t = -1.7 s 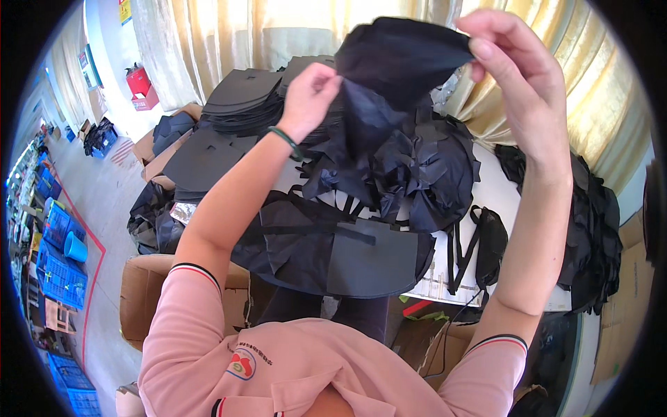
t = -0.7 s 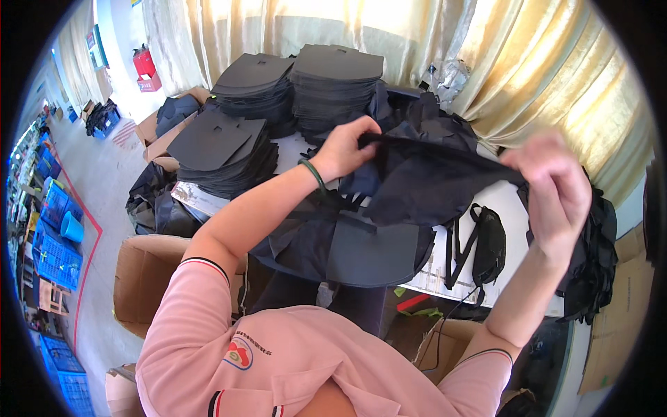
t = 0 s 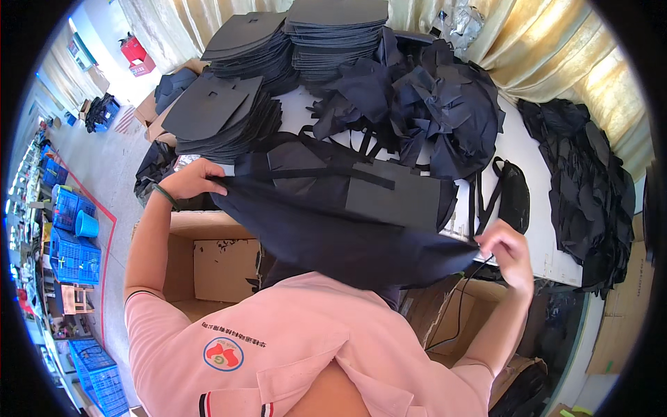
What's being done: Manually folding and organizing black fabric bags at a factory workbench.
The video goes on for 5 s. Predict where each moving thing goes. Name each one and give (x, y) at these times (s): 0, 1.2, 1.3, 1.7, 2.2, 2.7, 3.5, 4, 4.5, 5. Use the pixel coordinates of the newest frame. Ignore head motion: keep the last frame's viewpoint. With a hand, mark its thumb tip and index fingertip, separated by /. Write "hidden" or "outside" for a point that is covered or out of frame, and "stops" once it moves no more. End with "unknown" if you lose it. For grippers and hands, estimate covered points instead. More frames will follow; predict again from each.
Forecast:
black fabric piece with strap: (339, 243) (323, 200) (329, 200) (328, 201) (323, 197) (313, 198) (334, 205) (363, 205) (292, 193) (308, 202)
dark grey slotted foam panel: (208, 106) (208, 106) (208, 106) (208, 106) (208, 106) (206, 105) (302, 135) (322, 180) (368, 200) (383, 207)
left hand: (226, 192)/(224, 184) (228, 168)/(224, 167) (242, 178)/(232, 171) (235, 189)/(233, 180) (224, 153)/(223, 151) (233, 129)/(217, 103) (262, 144)/(275, 126) (324, 164)/(321, 153) (233, 124)/(230, 124) (335, 158)/(340, 131)
right hand: (492, 246)/(487, 251) (379, 245)/(376, 197) (382, 245)/(378, 198) unknown

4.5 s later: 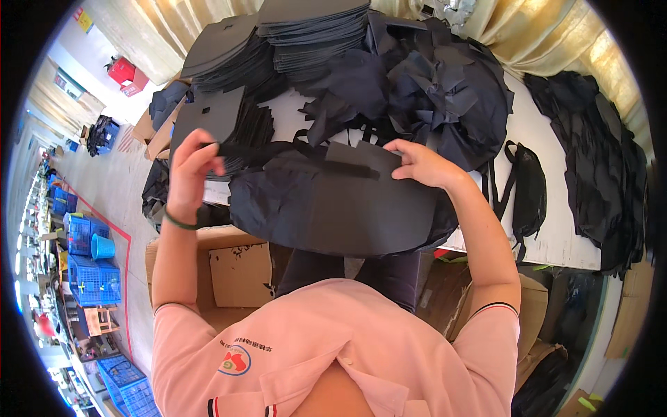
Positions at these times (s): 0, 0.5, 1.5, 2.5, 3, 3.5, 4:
black fabric piece with strap: (292, 206) (309, 213) (309, 213) (308, 217) (309, 215) (314, 216) (317, 216)
dark grey slotted foam panel: (373, 203) (389, 211) (388, 210) (387, 218) stops
left hand: (214, 148)/(212, 149) (329, 168)/(331, 136) (382, 182)/(382, 157) (384, 201)/(395, 190) (390, 196)/(399, 179) (400, 194)/(399, 193) (401, 192)/(401, 190)
right hand: (396, 176)/(386, 155) (409, 190)/(402, 162) (410, 193)/(407, 163) (413, 190)/(415, 187) (408, 201)/(408, 174) (412, 195)/(413, 175) (416, 196)/(416, 175)

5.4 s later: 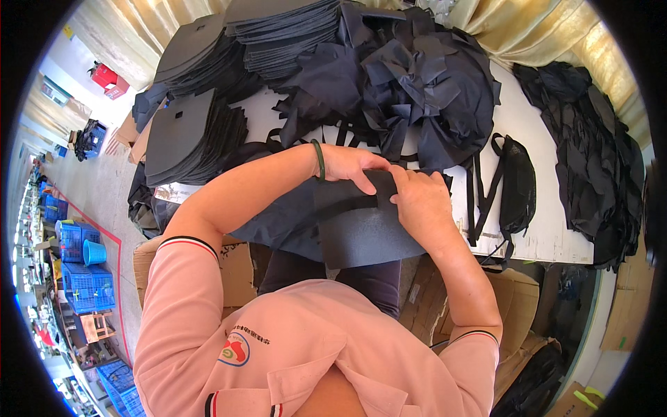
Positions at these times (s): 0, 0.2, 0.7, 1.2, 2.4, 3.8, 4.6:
black fabric piece with strap: (295, 222) (298, 222) (294, 208) (275, 188) (284, 217) stops
dark grey slotted foam panel: (367, 222) (371, 222) (381, 210) (393, 211) (377, 209) (365, 222) (365, 222)
black fabric piece with strap: hidden hidden hidden hidden hidden (341, 97) (333, 77)
left hand: (374, 198)/(397, 181) (370, 202)/(391, 174) (268, 182)/(281, 160) (312, 219)/(305, 202) (310, 215)/(300, 180) (286, 57)/(296, 62) (316, 48)/(300, 34)
right hand: (400, 199)/(397, 174) (402, 200)/(401, 174) (410, 192)/(411, 166) (426, 192)/(421, 163) (407, 193)/(408, 166) (360, 157)/(377, 97) (346, 75)/(358, 50)

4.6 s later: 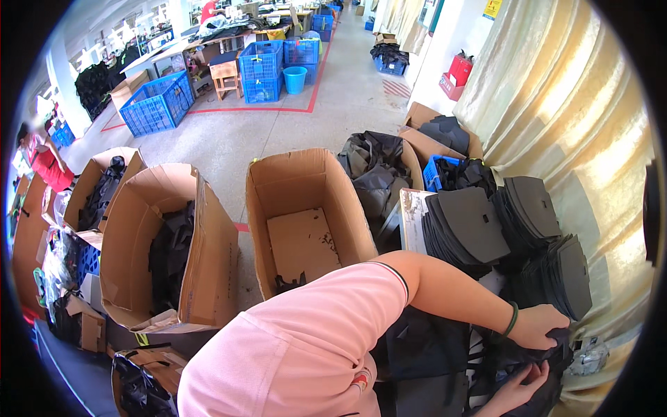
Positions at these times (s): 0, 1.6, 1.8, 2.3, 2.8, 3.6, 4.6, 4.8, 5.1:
black fabric piece with strap: (532, 357) (498, 321) (494, 327) (486, 322) (491, 355) (480, 415) (409, 374) (426, 368) (426, 360)
left hand: (550, 347)/(557, 331) (525, 320)/(532, 316) (521, 325)/(528, 319) (511, 287)/(519, 271) (545, 292)/(543, 333) (481, 319)/(492, 322) (409, 283)/(407, 267) (432, 288)/(429, 273) (436, 287)/(435, 275)
right hand: (533, 362)/(546, 360) (502, 352)/(533, 332) (490, 350)/(528, 329) (506, 346)/(514, 337) (530, 321)/(542, 314) outside outside outside (418, 407)/(450, 395)

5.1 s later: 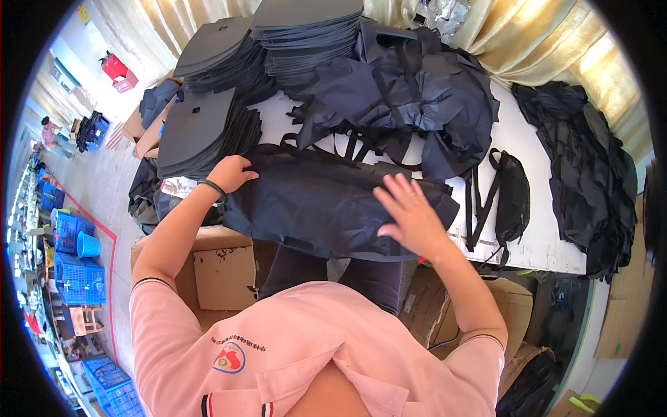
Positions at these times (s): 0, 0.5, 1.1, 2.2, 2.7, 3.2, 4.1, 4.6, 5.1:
black fabric piece with strap: (331, 208) (324, 207) (318, 205) (331, 211) (263, 191) (397, 233) (296, 218) stops
dark grey slotted foam panel: (196, 125) (196, 125) (198, 126) (304, 122) (327, 201) (331, 186) (380, 217) stops
left hand: (257, 175)/(247, 172) (224, 180)/(220, 175) (230, 146)/(212, 124) (251, 155)/(261, 137) (336, 184)/(332, 163) (305, 143)/(303, 138) (377, 196)/(389, 179) (371, 206)/(392, 195) (388, 199)/(410, 167)
right hand: (389, 231)/(387, 193) (377, 252)/(371, 205) (306, 174)/(302, 167) (336, 141)/(338, 139) (349, 170)/(345, 160) (371, 181)/(357, 168) (401, 206)/(410, 190) (403, 206)/(414, 192) (407, 200)/(417, 186)

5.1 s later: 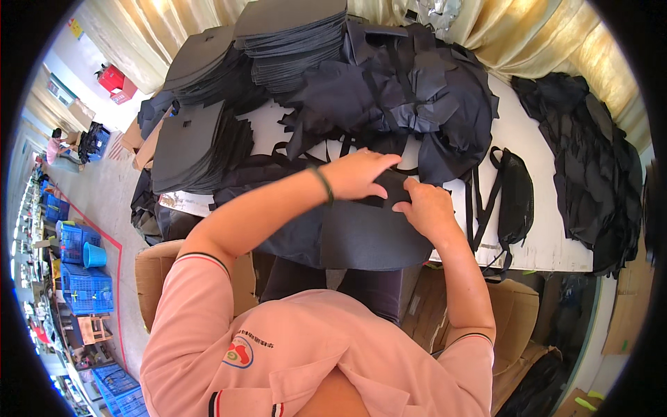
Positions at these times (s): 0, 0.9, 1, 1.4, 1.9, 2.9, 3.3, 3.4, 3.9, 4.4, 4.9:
black fabric piece with strap: hidden (350, 104) (342, 103) (301, 114) (301, 94) (371, 229) (425, 201) (434, 214) (308, 264) (321, 219) (305, 218)
left hand: (381, 207)/(402, 172) (369, 117)/(344, 70) (355, 94)/(337, 51) (311, 73)/(296, 14) (331, 113)/(283, 35) (274, 185)/(293, 160) (322, 221)/(329, 198) (310, 206)/(313, 186) (219, 224)/(208, 212) (261, 185)/(256, 172) (197, 177)/(199, 169)
right hand: (401, 208)/(411, 192) (360, 100)/(373, 86) (351, 93)/(359, 74) (327, 78)/(332, 49) (315, 68)/(310, 51) (411, 242)/(410, 246) (480, 171)/(458, 158) (520, 191)/(501, 178) (431, 254)/(429, 257) (389, 223)/(386, 199) unknown

